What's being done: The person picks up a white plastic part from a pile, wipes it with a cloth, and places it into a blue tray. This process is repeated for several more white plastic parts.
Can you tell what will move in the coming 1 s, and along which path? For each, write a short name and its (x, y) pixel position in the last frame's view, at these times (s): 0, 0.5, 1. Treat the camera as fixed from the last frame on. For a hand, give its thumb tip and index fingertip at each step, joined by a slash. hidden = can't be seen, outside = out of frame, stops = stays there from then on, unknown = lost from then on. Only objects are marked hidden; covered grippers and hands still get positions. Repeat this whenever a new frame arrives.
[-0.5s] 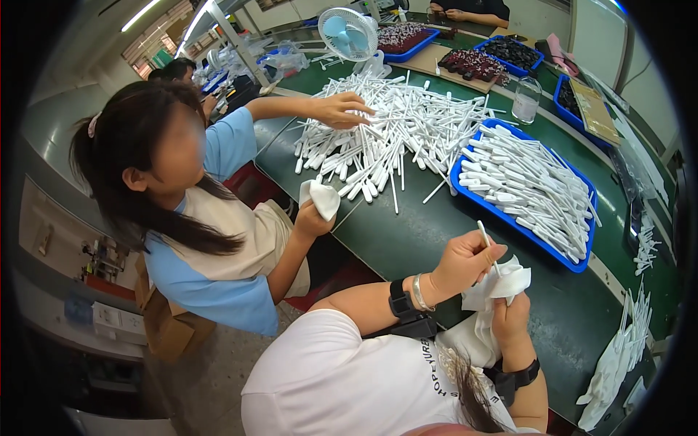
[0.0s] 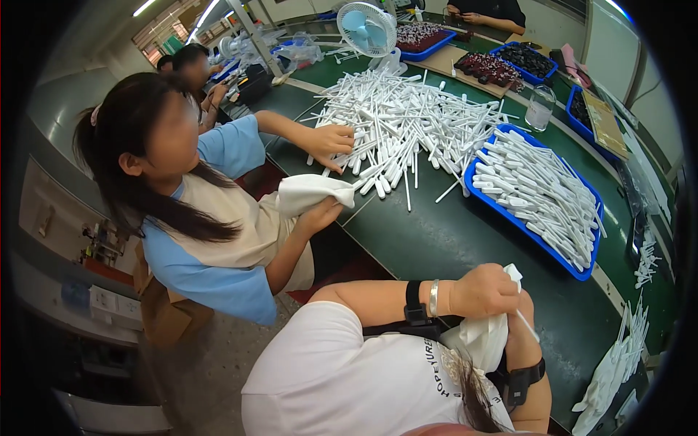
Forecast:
white plastic stick part: (520, 316) (467, 226) (474, 238)
white wiping cloth: (485, 330) (510, 297) (508, 300)
left hand: (511, 303)/(513, 299) (468, 232)/(478, 241) (475, 254)/(486, 262)
right hand: (514, 282)/(502, 281) (545, 274)/(528, 260) (543, 277)/(526, 261)

